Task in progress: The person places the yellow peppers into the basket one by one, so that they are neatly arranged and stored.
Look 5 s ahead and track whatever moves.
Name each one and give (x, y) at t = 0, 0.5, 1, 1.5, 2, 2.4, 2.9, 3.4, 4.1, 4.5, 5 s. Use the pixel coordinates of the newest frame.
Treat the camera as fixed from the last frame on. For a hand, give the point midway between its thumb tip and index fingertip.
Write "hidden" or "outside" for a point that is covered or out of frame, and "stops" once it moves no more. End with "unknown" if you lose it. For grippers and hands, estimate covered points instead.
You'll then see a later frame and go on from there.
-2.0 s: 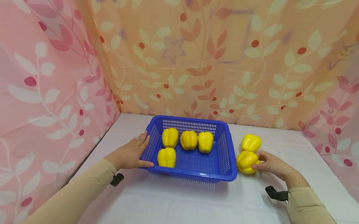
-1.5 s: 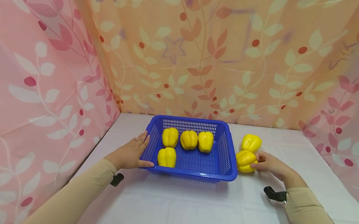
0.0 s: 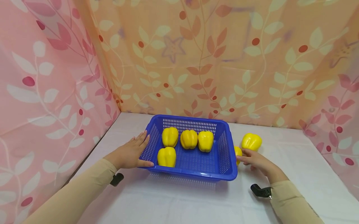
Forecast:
yellow bell pepper: (238, 155) (240, 156) (242, 158) (247, 160) (244, 163) (244, 164) (244, 164) (244, 161) (247, 153) (250, 143) (246, 132)
right hand: (238, 155) (236, 158) (244, 160) (249, 157) (245, 160) (243, 162) (244, 163) (245, 158) (251, 150) (255, 139) (251, 127)

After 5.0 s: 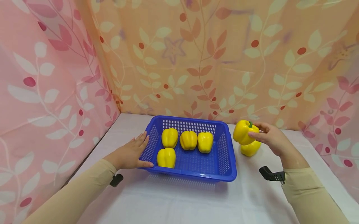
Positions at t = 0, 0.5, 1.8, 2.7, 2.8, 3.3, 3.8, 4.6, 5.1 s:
yellow bell pepper: (245, 133) (227, 129) (191, 141) (187, 155) (187, 156) (187, 161) stops
right hand: (250, 128) (230, 126) (192, 136) (186, 150) (185, 151) (185, 158) (188, 160) (188, 160) (192, 149)

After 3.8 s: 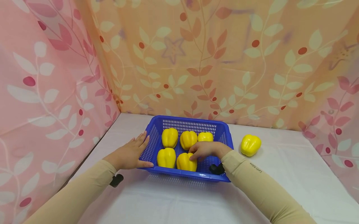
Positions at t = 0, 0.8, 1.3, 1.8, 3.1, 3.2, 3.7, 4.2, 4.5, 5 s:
right hand: (188, 160) (188, 160) (192, 149) (201, 137) (255, 131) (257, 132) (260, 136) (258, 139) (256, 141) (254, 144)

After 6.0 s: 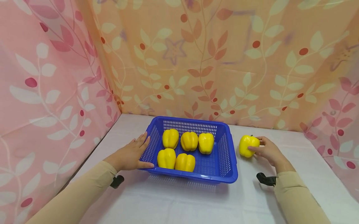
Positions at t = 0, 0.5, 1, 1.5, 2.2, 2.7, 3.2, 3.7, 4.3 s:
yellow bell pepper: (249, 146) (251, 141) (248, 134) (236, 132) (220, 136) (212, 140) (207, 146) (204, 155) (205, 161)
right hand: (251, 143) (254, 139) (251, 130) (239, 128) (222, 133) (214, 136) (208, 143) (204, 150) (204, 158)

